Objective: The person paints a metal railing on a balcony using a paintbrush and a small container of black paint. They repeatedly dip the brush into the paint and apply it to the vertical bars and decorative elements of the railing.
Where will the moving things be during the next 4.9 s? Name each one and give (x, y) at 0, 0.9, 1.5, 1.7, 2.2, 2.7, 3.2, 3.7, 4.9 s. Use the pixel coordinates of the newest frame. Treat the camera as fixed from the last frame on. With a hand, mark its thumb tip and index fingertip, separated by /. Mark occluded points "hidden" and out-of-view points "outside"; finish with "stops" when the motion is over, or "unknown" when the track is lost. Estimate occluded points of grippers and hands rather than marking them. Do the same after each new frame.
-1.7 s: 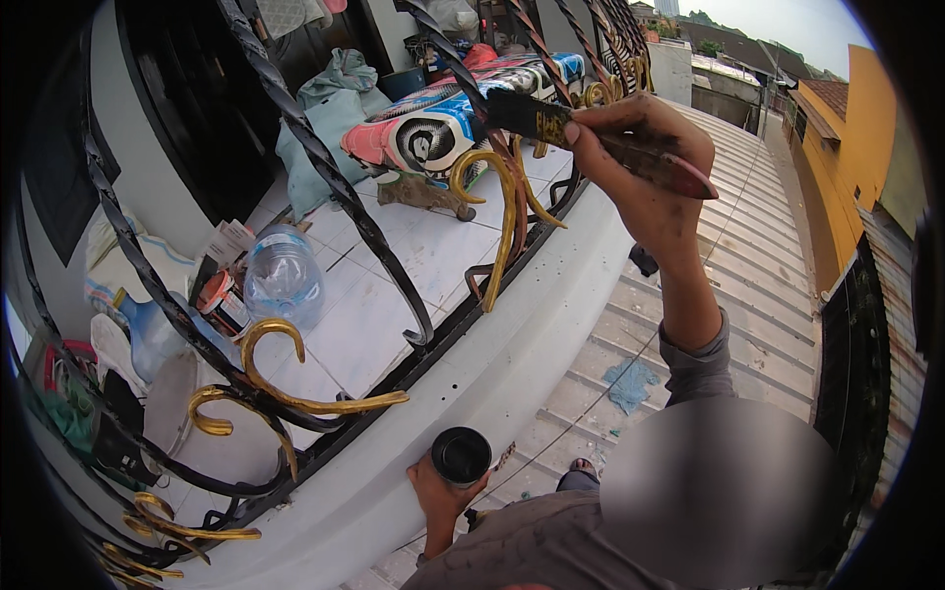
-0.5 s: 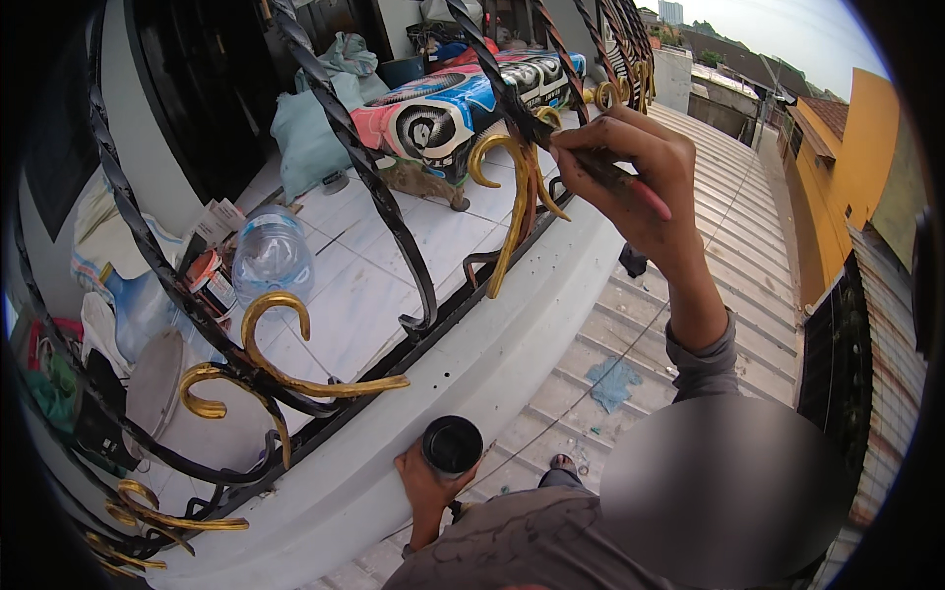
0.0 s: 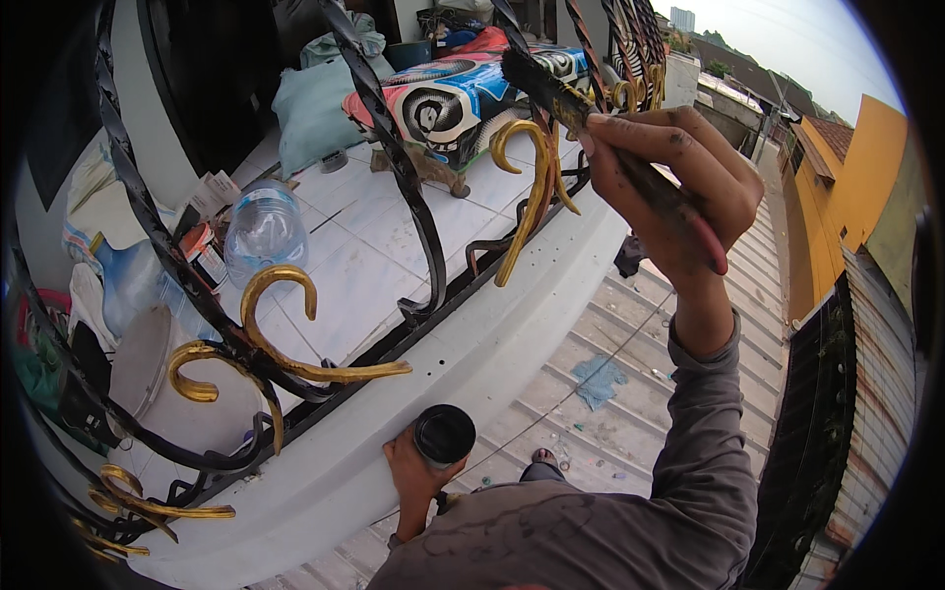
red-handled paintbrush: (613, 152) (561, 34) (623, 100) (660, 140) (633, 170) (630, 204) (607, 229) (582, 249) (513, 324)
small can of black paint: (443, 437) (456, 432) (456, 431) (455, 431) (445, 436) (440, 437) (438, 435) (431, 439) (425, 444)
right hand: (601, 141)/(605, 119) (538, 55)/(561, 41) (589, 106)/(593, 90) (628, 127)/(636, 115) (608, 160)/(616, 150) (599, 199)/(604, 181) (588, 217)/(593, 198) (569, 260)/(583, 246) (507, 322)/(519, 313)

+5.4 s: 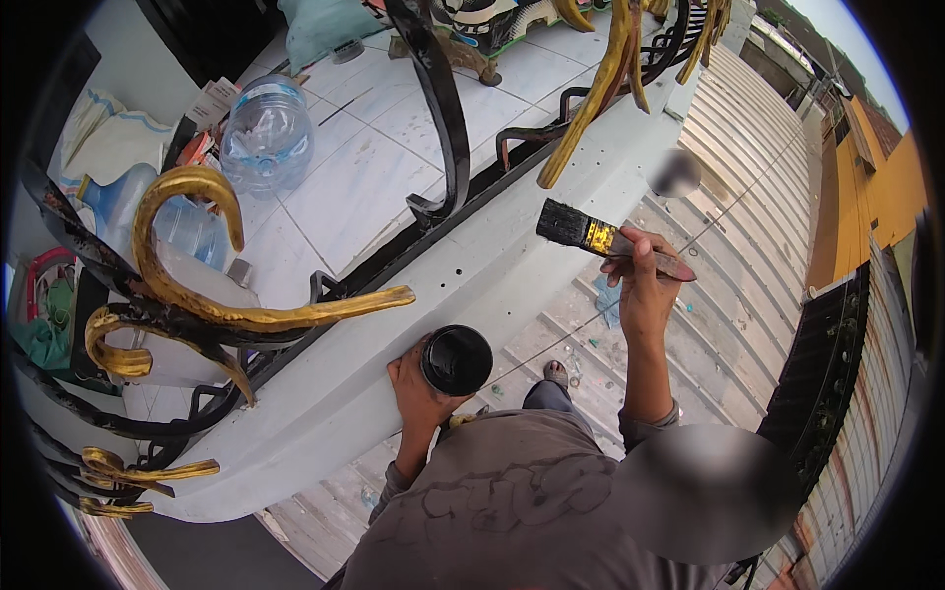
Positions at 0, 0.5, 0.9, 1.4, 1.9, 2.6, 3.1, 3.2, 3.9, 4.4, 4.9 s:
red-handled paintbrush: (614, 243) (502, 334) (488, 400) (492, 361) (467, 356) (500, 342) (540, 331) (539, 333) (466, 362) (531, 341) (532, 341)
small can of black paint: (456, 361) (471, 357) (478, 353) (473, 354) (470, 354) (478, 352) (467, 362) (465, 364) (469, 360) (467, 357) (458, 351)
right hand: (630, 237)/(618, 231) (484, 348)/(495, 331) (479, 407)/(479, 398) (484, 371)/(487, 357) (462, 367)/(475, 355) (489, 351)/(489, 337) (539, 317)/(542, 320) (537, 319)/(542, 322) (464, 372)/(478, 358) (517, 335)/(525, 329) (527, 331)/(533, 330)

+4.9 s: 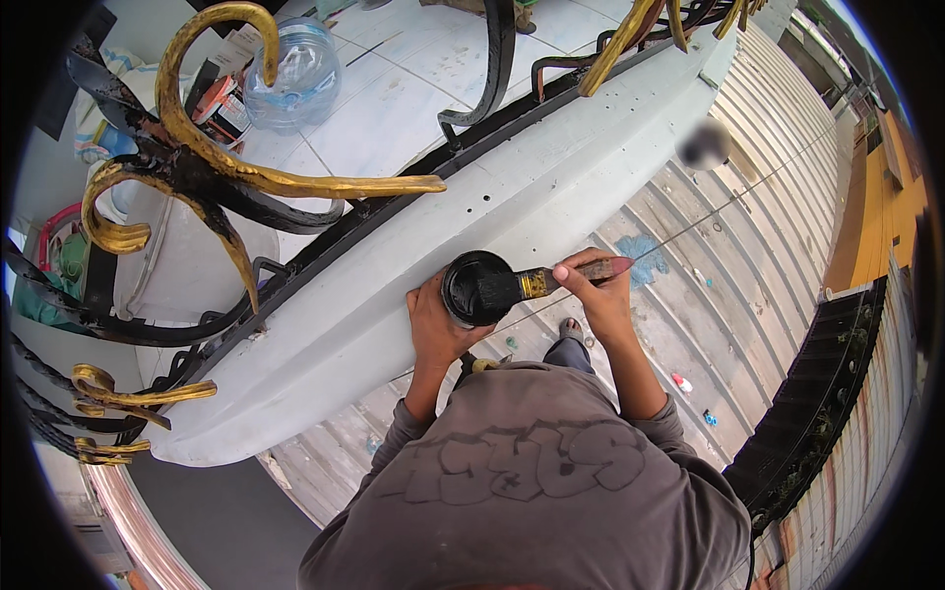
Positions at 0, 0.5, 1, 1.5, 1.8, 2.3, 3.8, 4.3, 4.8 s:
red-handled paintbrush: (557, 279) (537, 275) (533, 275) (528, 282) (542, 290) (535, 303) (529, 299) (546, 300) (535, 297)
small can of black paint: (478, 289) (450, 284) stops
left hand: (494, 318)/(454, 272) (482, 312)/(436, 274) (476, 313)/(428, 278) (477, 316)/(431, 279) (476, 315)/(432, 278) stops
right hand: (552, 267)/(558, 268) (530, 266)/(528, 269) (528, 264)/(524, 267) (520, 283)/(520, 273) (527, 304)/(528, 285) (519, 315)/(520, 296) (518, 314)/(519, 296) (528, 312)/(530, 294) (519, 311)/(522, 293)

